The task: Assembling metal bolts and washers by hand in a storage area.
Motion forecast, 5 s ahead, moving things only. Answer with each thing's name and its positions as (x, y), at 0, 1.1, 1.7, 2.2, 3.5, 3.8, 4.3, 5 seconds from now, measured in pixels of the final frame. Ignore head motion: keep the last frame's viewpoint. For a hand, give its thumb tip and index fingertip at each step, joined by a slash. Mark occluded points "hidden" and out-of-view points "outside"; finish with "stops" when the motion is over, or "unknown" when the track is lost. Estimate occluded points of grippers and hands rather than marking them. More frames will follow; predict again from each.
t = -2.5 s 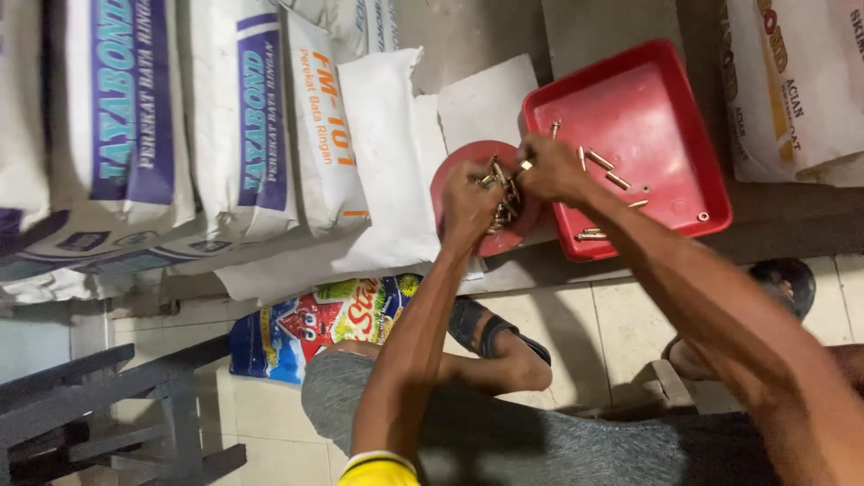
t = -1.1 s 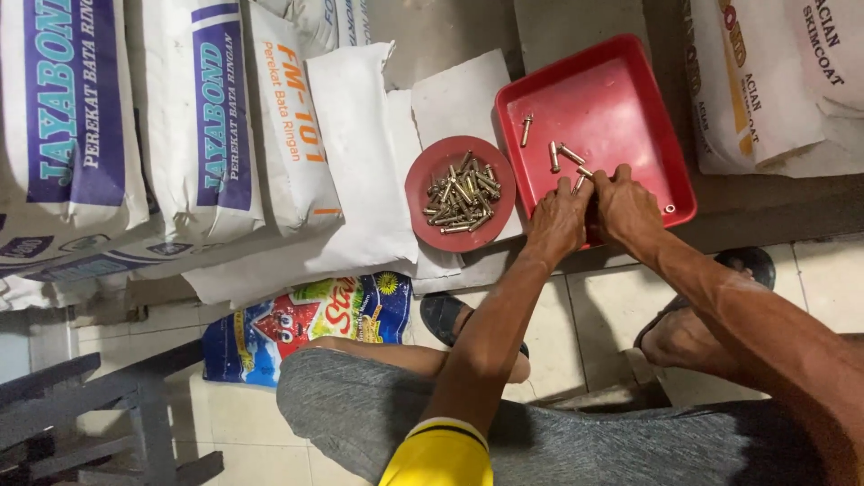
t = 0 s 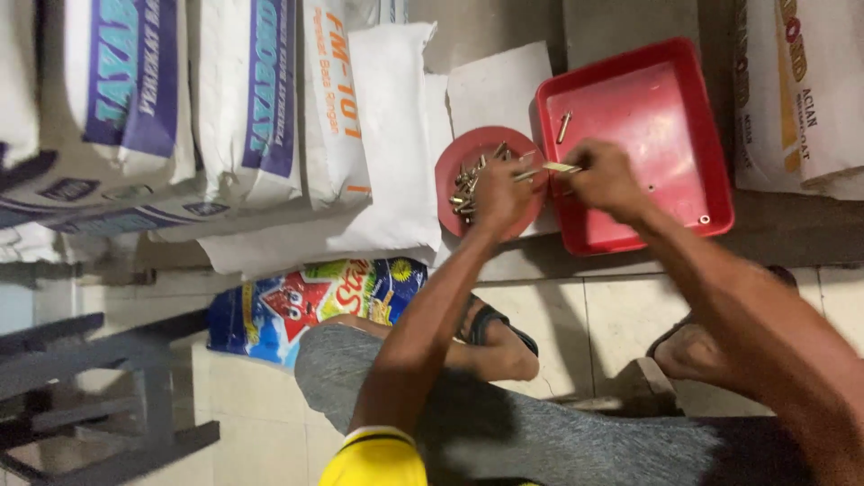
brass anchor bolt: hidden hidden hidden hidden (507, 166) (535, 164) (588, 158) (589, 179)
left hand: (532, 185)/(540, 176) (575, 137)/(571, 125) (484, 189)/(484, 188) (492, 199)/(497, 183) (493, 186)/(493, 157) (532, 175)/(535, 169) (569, 162)/(572, 152) (573, 179)/(579, 180)
right hand: (562, 174)/(561, 167) (601, 165)/(595, 154) (568, 164)/(560, 155) (580, 201)/(577, 197) (517, 169)/(521, 161) (544, 143)/(548, 157) (603, 158)/(602, 143) (604, 181)/(601, 166)

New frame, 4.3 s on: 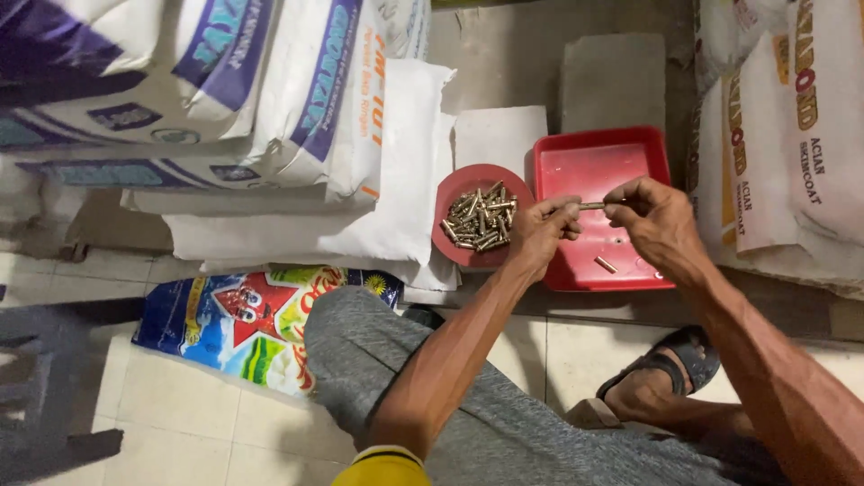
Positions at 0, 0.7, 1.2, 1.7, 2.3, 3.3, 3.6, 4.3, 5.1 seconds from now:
brass anchor bolt: (591, 205) (582, 226) (582, 231) (570, 242) hidden hidden hidden hidden hidden
brass anchor bolt: hidden hidden hidden hidden hidden (586, 213) (587, 216) (595, 225) (581, 237)
left hand: (574, 207)/(576, 199) (567, 225)/(570, 226) (568, 226)/(571, 232) (567, 245)/(570, 241) (549, 295)/(544, 289) (575, 220)/(577, 218) (574, 219)/(579, 224) (578, 230)/(584, 229) (566, 241)/(568, 241)
right hand: (606, 207)/(607, 195) (597, 228)/(596, 216) (594, 227)/(596, 217) (595, 243)/(593, 237) (514, 204)/(498, 201) (602, 200)/(600, 212) (598, 206)/(596, 213) (609, 222)/(609, 213) (602, 223)/(599, 227)

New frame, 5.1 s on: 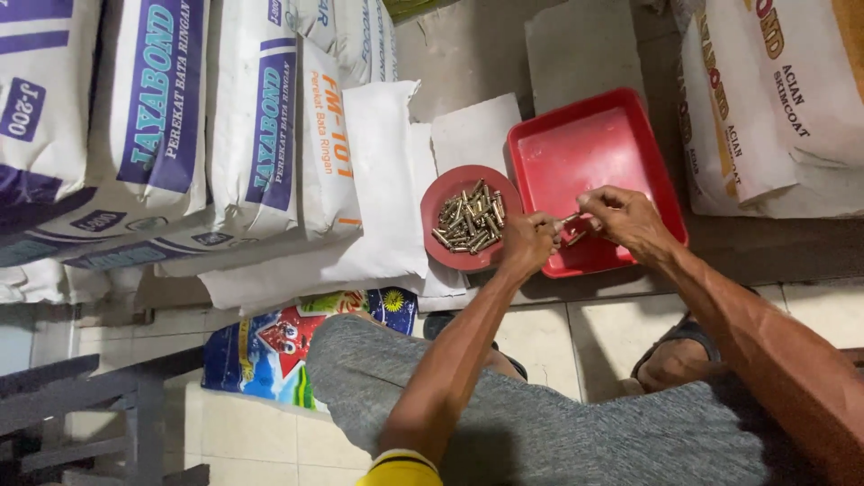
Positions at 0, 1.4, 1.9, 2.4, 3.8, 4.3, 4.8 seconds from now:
brass anchor bolt: (568, 219) (535, 212) (557, 202) (561, 200) (555, 209) stops
left hand: (556, 225)/(559, 224) (528, 220)/(534, 221) (540, 203)/(535, 200) (545, 199)/(539, 200) (546, 205)/(540, 211) (546, 210)/(543, 213) (553, 208)/(550, 210)
right hand: (582, 202)/(582, 206) (575, 200)/(569, 204) (582, 193)/(585, 192) (580, 203)/(575, 195) (557, 203)/(561, 194) (565, 209)/(568, 210) (563, 225)/(565, 209)

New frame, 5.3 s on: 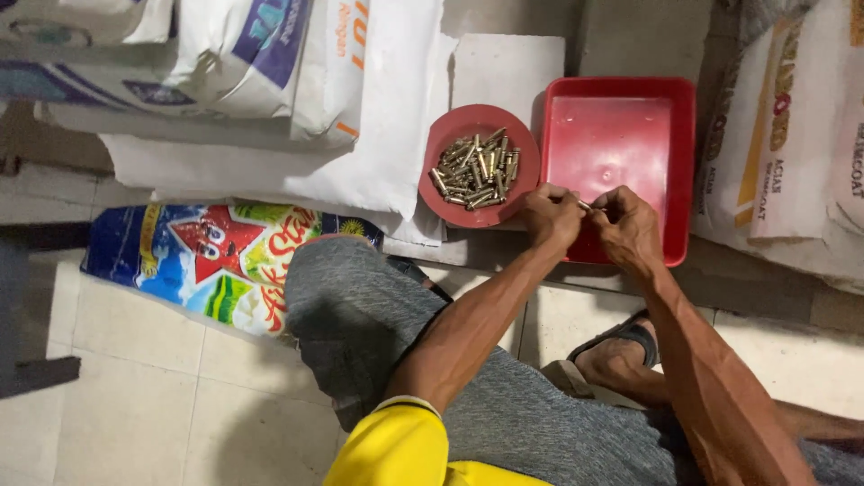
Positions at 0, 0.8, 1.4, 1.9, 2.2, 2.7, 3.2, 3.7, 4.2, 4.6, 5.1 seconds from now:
brass anchor bolt: hidden hidden (561, 162) (594, 169) (593, 168) (603, 201) hidden hidden hidden hidden hidden
left hand: (576, 193)/(573, 195) (566, 224)/(571, 215) (573, 165)/(564, 167) (575, 194)/(586, 184) (577, 191)/(578, 185) (578, 213)/(581, 210) (578, 169)/(578, 164) (504, 160)/(502, 154) (500, 200)/(494, 196) (509, 202)/(506, 189) (582, 150)/(577, 147)
right hand: (594, 213)/(595, 204) (519, 175)/(520, 171) (578, 180)/(573, 166) (616, 198)/(605, 176) (616, 202)/(611, 195) (618, 208)/(618, 196) (587, 181)/(587, 163) (527, 178)/(518, 167) (525, 180)/(517, 176) (525, 189)/(519, 187) (600, 151)/(600, 135)

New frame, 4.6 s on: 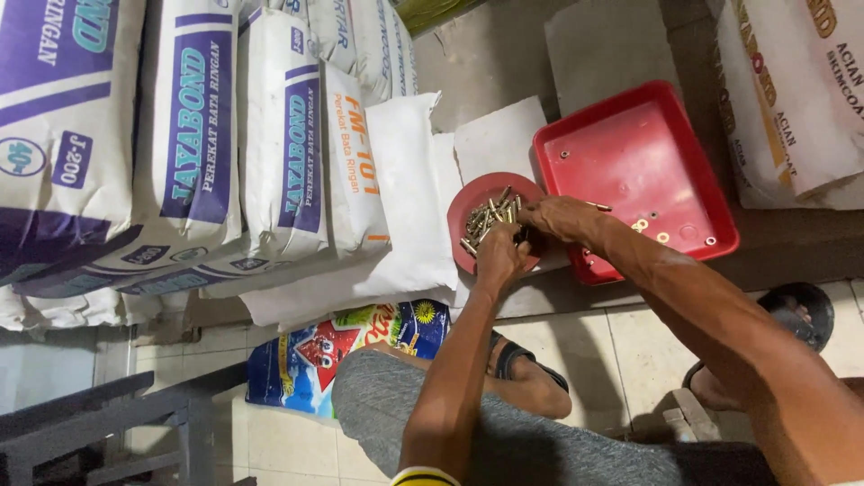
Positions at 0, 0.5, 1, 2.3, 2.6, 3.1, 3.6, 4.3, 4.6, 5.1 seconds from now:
brass anchor bolt: hidden (565, 184) (588, 191) hidden hidden hidden hidden hidden hidden hidden
brass anchor bolt: hidden hidden hidden hidden hidden (573, 192) (596, 189) (601, 206) hidden hidden
left hand: (526, 247)/(520, 236) (554, 186)/(553, 184) (573, 194)/(573, 194) (536, 266)/(537, 269) (508, 236)/(512, 237) (563, 210)/(569, 214) (584, 206)/(585, 213) (590, 221)/(596, 224) (597, 237)/(600, 234) (582, 233)/(585, 227)
right hand: (541, 230)/(535, 230) (570, 181)/(565, 168) (611, 212)/(597, 186) (530, 221)/(530, 217) (543, 221)/(526, 216) (590, 198)/(585, 186) (624, 205)/(617, 187) (628, 215)/(624, 196) (630, 223)/(618, 213) (582, 203)/(574, 191)

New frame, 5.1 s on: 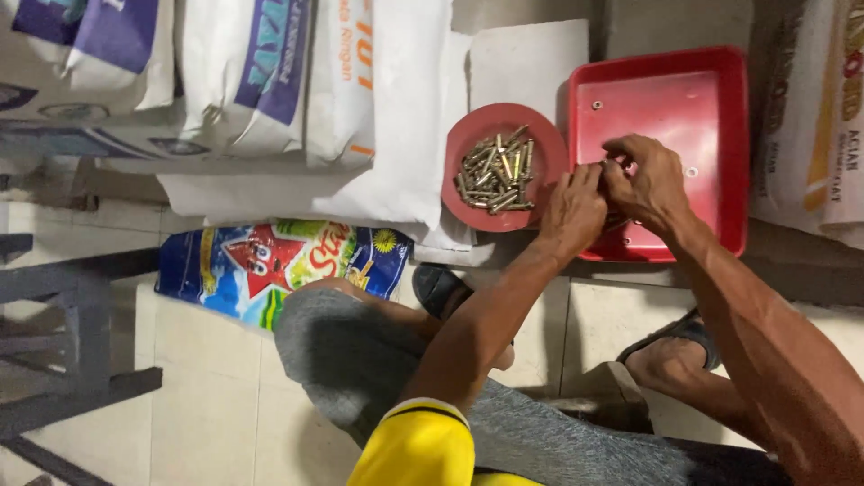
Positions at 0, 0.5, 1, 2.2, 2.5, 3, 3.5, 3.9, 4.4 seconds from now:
brass anchor bolt: hidden hidden hidden hidden hidden hidden hidden (559, 156) (604, 170)
left hand: (594, 199)/(599, 194) (540, 247)/(536, 246) (587, 171)/(588, 161) (585, 204)/(579, 209) (588, 201)/(586, 206) (577, 230)/(573, 238) (550, 266)/(546, 258) (555, 164)/(547, 160) (598, 189)/(600, 181)
right hand: (608, 165)/(603, 149) (513, 180)/(516, 166) (609, 157)/(611, 147) (626, 210)/(625, 188) (617, 202)/(617, 179) (573, 163)/(570, 157) (530, 178)/(519, 168) (564, 169)/(566, 161) (631, 192)/(610, 179)

